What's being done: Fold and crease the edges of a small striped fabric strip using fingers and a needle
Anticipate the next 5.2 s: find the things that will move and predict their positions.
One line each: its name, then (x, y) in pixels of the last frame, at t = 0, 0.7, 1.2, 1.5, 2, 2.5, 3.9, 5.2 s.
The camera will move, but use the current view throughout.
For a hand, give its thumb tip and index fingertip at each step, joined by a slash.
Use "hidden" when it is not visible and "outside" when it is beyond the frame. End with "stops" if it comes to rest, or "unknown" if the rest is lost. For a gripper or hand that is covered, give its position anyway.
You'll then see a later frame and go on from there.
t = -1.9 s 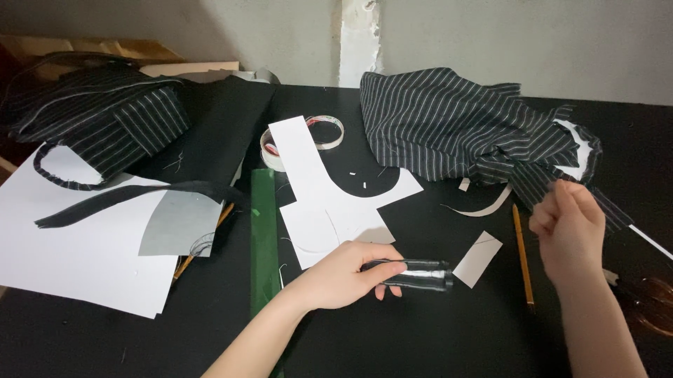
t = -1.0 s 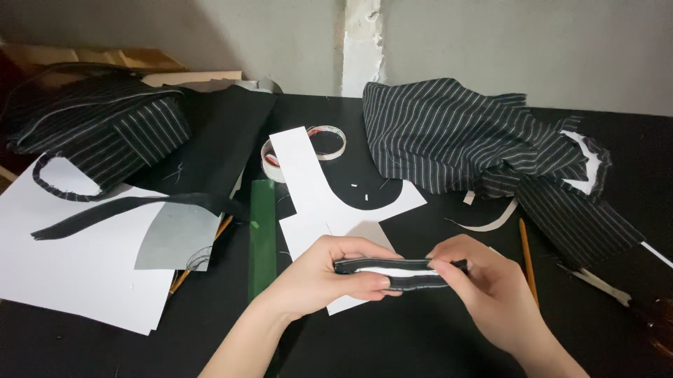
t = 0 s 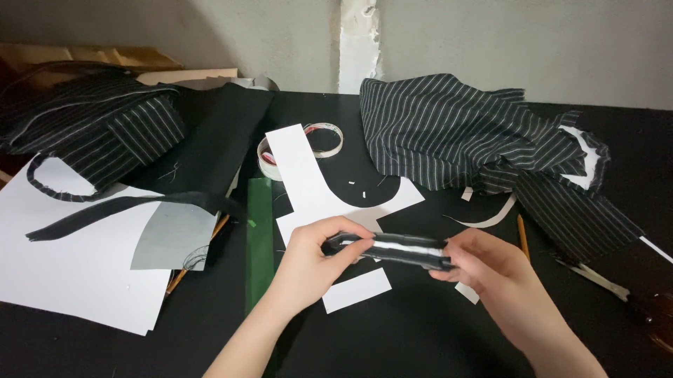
small black pinstriped fabric strip with white lining: (387, 249) (397, 252) (397, 256) (407, 268) (391, 242) (403, 254) (395, 254) (401, 248)
left hand: (368, 244)/(372, 241) (396, 260)/(406, 252) (389, 253)/(379, 251) (401, 273)/(404, 256) (377, 244)/(372, 246) (389, 253)/(382, 225) (400, 258)/(400, 258) (386, 254)/(390, 250)
right hand: (450, 249)/(438, 259) (418, 282)/(412, 295) (422, 275)/(418, 278) (423, 278)/(420, 279) (647, 225)/(620, 233) (528, 240)/(515, 237) (421, 268)/(414, 243) (413, 271)/(411, 268)

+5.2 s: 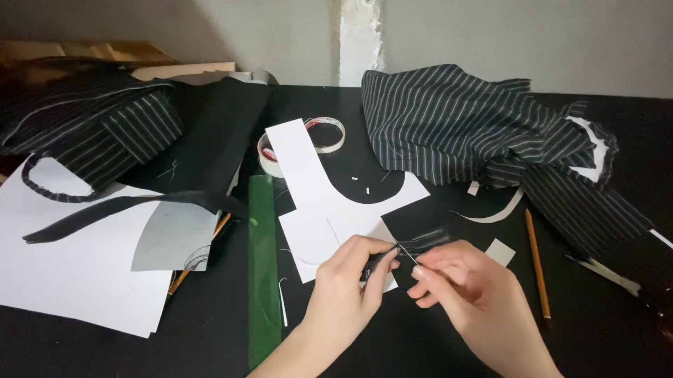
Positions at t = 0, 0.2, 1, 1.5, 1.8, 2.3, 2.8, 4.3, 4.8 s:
small black pinstriped fabric strip with white lining: (405, 249) (407, 253) (431, 283) (437, 293) (424, 295) (416, 274) (409, 279) (410, 262) (405, 256)
sewing needle with black thread: (408, 254) (404, 250) hidden hidden hidden (432, 273) (437, 273) (418, 254) (405, 243)
left hand: (389, 256)/(394, 251) (396, 263)/(400, 257) (417, 277)/(418, 274) (417, 282)/(421, 279) (419, 293)/(418, 256) (411, 284)/(414, 277) (409, 274)/(412, 279) (396, 260)/(396, 258) (393, 257)/(394, 252)
right hand: (418, 272)/(415, 268) (417, 271)/(419, 275) (533, 203)/(530, 215) (550, 205)/(541, 198) (431, 297)/(413, 280) (424, 282)/(428, 283) (419, 281)/(423, 282) (429, 263)/(434, 284) (420, 262)/(405, 260)

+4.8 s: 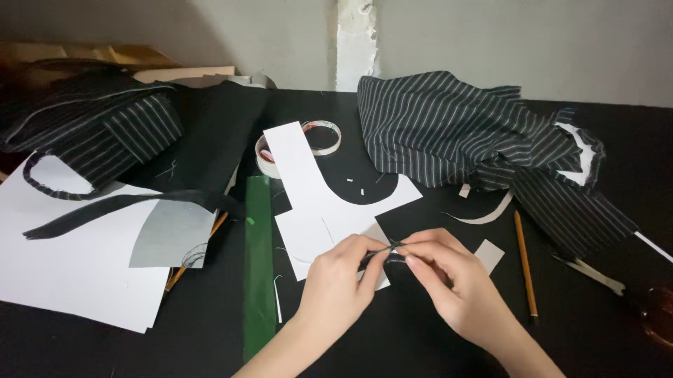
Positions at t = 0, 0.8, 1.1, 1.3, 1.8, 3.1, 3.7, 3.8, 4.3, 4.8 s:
small black pinstriped fabric strip with white lining: (395, 255) (401, 263) (405, 270) (410, 275) (405, 268) (425, 300) (408, 270) (407, 261) (400, 255) (398, 255)
sewing needle with black thread: (395, 243) (405, 253) (409, 250) (407, 256) hidden hidden hidden hidden (435, 234) (407, 259)
left hand: (384, 256)/(385, 251) (392, 264)/(392, 259) (397, 269)/(397, 266) (396, 272)/(398, 272) (396, 266)/(395, 264) (413, 294)/(408, 275) (408, 270)/(414, 254) (401, 261)/(408, 251) (396, 254)/(398, 246) (400, 258)/(397, 257)
right hand: (409, 261)/(396, 259) (408, 262)/(417, 265) (419, 255)/(423, 273) (411, 266)/(409, 269) (498, 212)/(488, 215) (433, 296)/(423, 284) (419, 259)/(418, 261) (433, 251)/(429, 251) (449, 248)/(438, 243) (415, 265)/(417, 278)

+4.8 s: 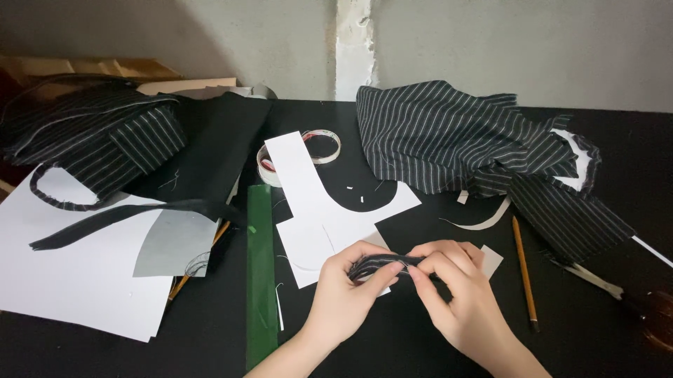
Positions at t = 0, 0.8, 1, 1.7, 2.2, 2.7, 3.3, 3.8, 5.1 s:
small black pinstriped fabric strip with white lining: (397, 262) (396, 264) (396, 264) (393, 295) (400, 261) (408, 269) (420, 294) (425, 297) (410, 281)
sewing needle with black thread: (406, 266) (405, 264) (404, 264) (401, 266) (398, 268) (400, 258) (499, 227) (581, 203) hidden
left hand: (399, 265)/(396, 264) (397, 264)/(396, 269) (397, 264)/(395, 269) (391, 286)/(398, 282) (388, 261)/(388, 266) (398, 270)/(396, 269) (414, 289)/(412, 286) (412, 287)/(411, 283) (402, 279)/(408, 282)
right hand: (414, 272)/(416, 284) (414, 271)/(417, 284) (414, 270)/(415, 282) (414, 274)/(405, 282) (408, 283)/(399, 271) (407, 281)/(413, 277) (459, 240)/(450, 240) (586, 203)/(579, 215) (422, 280)/(421, 276)

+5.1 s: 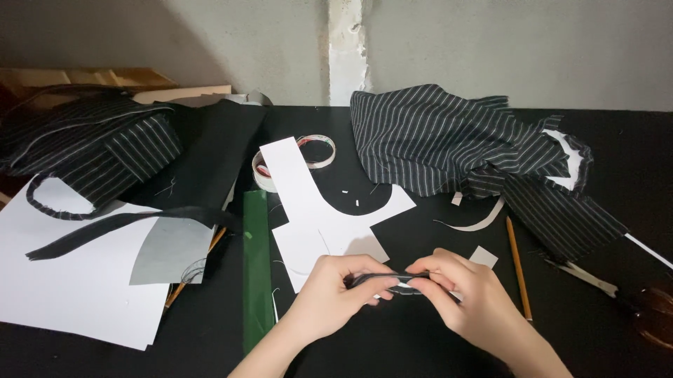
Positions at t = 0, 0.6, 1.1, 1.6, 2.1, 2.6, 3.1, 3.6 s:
small black pinstriped fabric strip with white lining: (403, 283) (400, 282) (395, 272) (397, 278) (395, 274) (394, 268) (404, 280) (406, 287)
sewing needle with black thread: hidden hidden (409, 255) (407, 272) (403, 269) (392, 259) hidden hidden
left hand: (394, 281)/(400, 284) (395, 281)/(395, 285) (386, 270)/(389, 272) (387, 272)/(390, 276) (385, 270)/(388, 273) (383, 273)/(386, 268) (394, 280)/(396, 274) (395, 284)/(398, 288)
right hand: (415, 283)/(413, 279) (411, 283)/(410, 284) (429, 267)/(416, 265) (417, 281)/(422, 300) (417, 278)/(420, 293) (404, 268)/(403, 275) (407, 272)/(415, 269) (519, 219)/(505, 214)

